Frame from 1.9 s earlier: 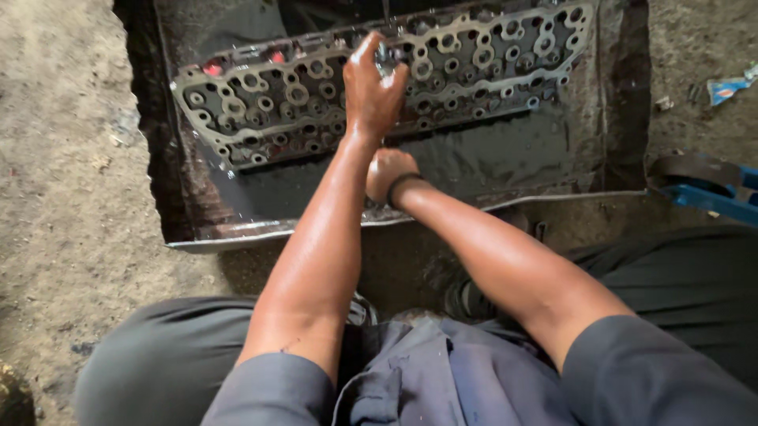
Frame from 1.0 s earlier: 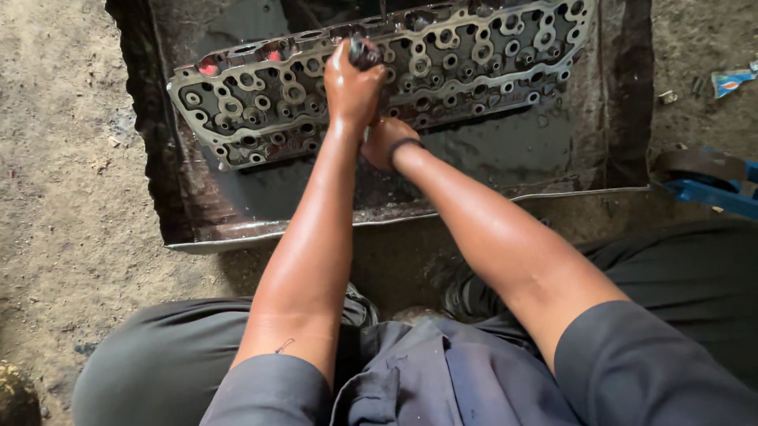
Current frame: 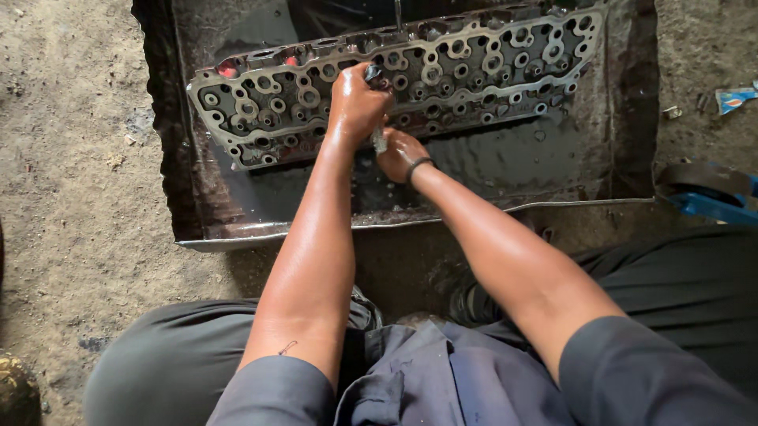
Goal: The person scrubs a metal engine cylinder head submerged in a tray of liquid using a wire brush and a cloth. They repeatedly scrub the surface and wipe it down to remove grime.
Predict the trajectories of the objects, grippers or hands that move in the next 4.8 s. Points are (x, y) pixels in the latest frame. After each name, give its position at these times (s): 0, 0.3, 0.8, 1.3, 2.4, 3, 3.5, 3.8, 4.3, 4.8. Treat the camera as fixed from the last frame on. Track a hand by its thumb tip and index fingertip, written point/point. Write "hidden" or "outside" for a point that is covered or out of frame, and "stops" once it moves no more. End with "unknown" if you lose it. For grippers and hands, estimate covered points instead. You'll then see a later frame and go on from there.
dark wet cloth: (377, 79) (391, 71) (396, 69) (379, 65) (375, 72) hidden hidden hidden (355, 173) (317, 104)
wire bottle brush: (379, 138) hidden hidden hidden hidden (375, 149) (370, 151) (370, 147) (386, 141) (345, 151)
left hand: (385, 92)/(386, 79) (395, 85)/(393, 63) (423, 66)/(405, 68) (402, 54)/(395, 76) (392, 51)/(392, 75) (375, 177)/(353, 169) (400, 196)/(388, 184) (386, 191)/(383, 178) (349, 161)/(352, 163) (313, 79)/(310, 80)
right hand: (383, 147)/(382, 142) (372, 148)/(374, 148) (365, 148)/(370, 147) (368, 159)/(372, 156) (371, 153)/(375, 150) (378, 161)/(378, 142) (375, 165)/(379, 142) (375, 161)/(384, 131) (395, 166)/(400, 163) (358, 172)/(360, 163)

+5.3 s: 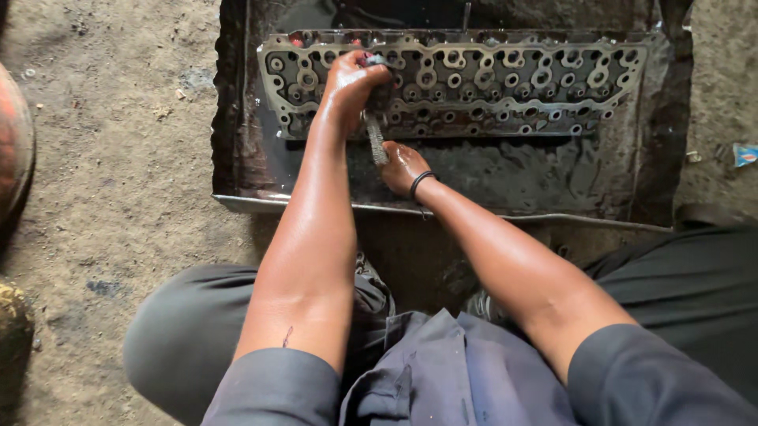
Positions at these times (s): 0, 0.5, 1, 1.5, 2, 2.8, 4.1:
dark wet cloth: (379, 83) (393, 85) (400, 73) (403, 71) (397, 60) (397, 58) (391, 57)
left hand: (389, 76)/(384, 71) (401, 87)/(397, 75) (405, 76)/(406, 74) (412, 71)/(412, 68) (406, 61)/(409, 63) stops
right hand: (384, 162)/(385, 156) (373, 150)/(375, 150) (363, 149)/(369, 146) (358, 144)/(367, 145) (354, 150)/(365, 153) (353, 157)/(362, 154) (365, 151)/(370, 145)

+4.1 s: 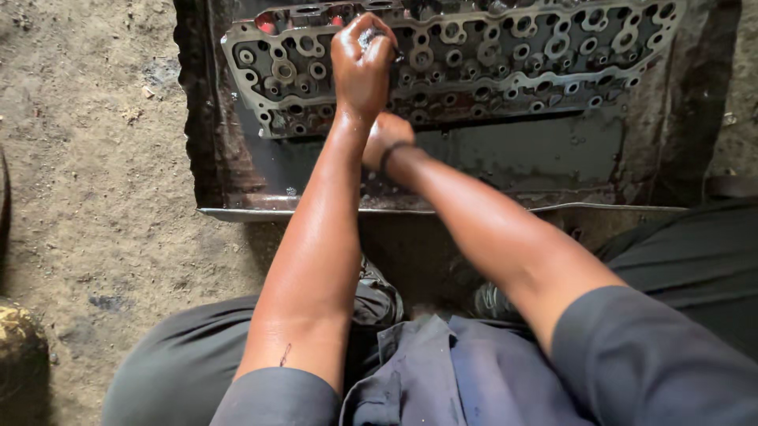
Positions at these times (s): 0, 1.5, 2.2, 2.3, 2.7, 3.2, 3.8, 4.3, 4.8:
dark wet cloth: (370, 43) hidden hidden hidden hidden (317, 141) (294, 107) (296, 120) (292, 84)
wire bottle brush: hidden (377, 159) (389, 130) (385, 128) (379, 121) (360, 135) (315, 147) (331, 149) hidden
left hand: (385, 39)/(392, 46) (347, 161)/(329, 157) (387, 177)/(378, 157) (405, 178)/(399, 151) (401, 175)/(396, 161) (326, 113)/(318, 119) (306, 90)/(289, 84) (314, 103)/(301, 93) (303, 83)/(298, 71)
right hand: (358, 145)/(363, 136) (399, 184)/(386, 149) (408, 164)/(399, 128) (405, 163)/(396, 126) (400, 159)/(390, 123) (378, 162)/(369, 136) (318, 160)/(321, 146) (319, 146)/(312, 131) (312, 137)/(319, 119)

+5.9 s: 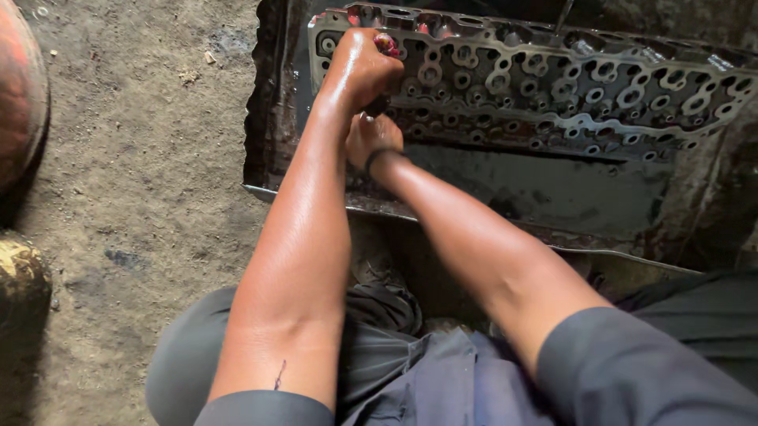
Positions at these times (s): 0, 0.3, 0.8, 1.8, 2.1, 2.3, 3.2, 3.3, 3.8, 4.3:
dark wet cloth: (385, 66) (392, 62) (386, 57) (388, 55) (390, 53) (388, 66) (399, 48) (398, 47) (397, 48) (413, 48)
left hand: (396, 67)/(395, 64) (394, 65)/(390, 62) (393, 64)/(393, 57) (393, 59)/(394, 52) (394, 57)/(394, 49) (393, 57)/(394, 54) (404, 59)/(403, 56) (402, 61)/(400, 58) (400, 58)/(399, 57) (418, 57)/(413, 56)
right hand: (346, 135)/(352, 131) (347, 140)/(354, 134) (342, 145)/(349, 134) (349, 129)/(355, 125) (348, 130)/(355, 126) (354, 129)/(361, 125) (342, 146)/(350, 139) (345, 141)/(353, 135) (341, 140)/(349, 133) (382, 167)/(378, 163)

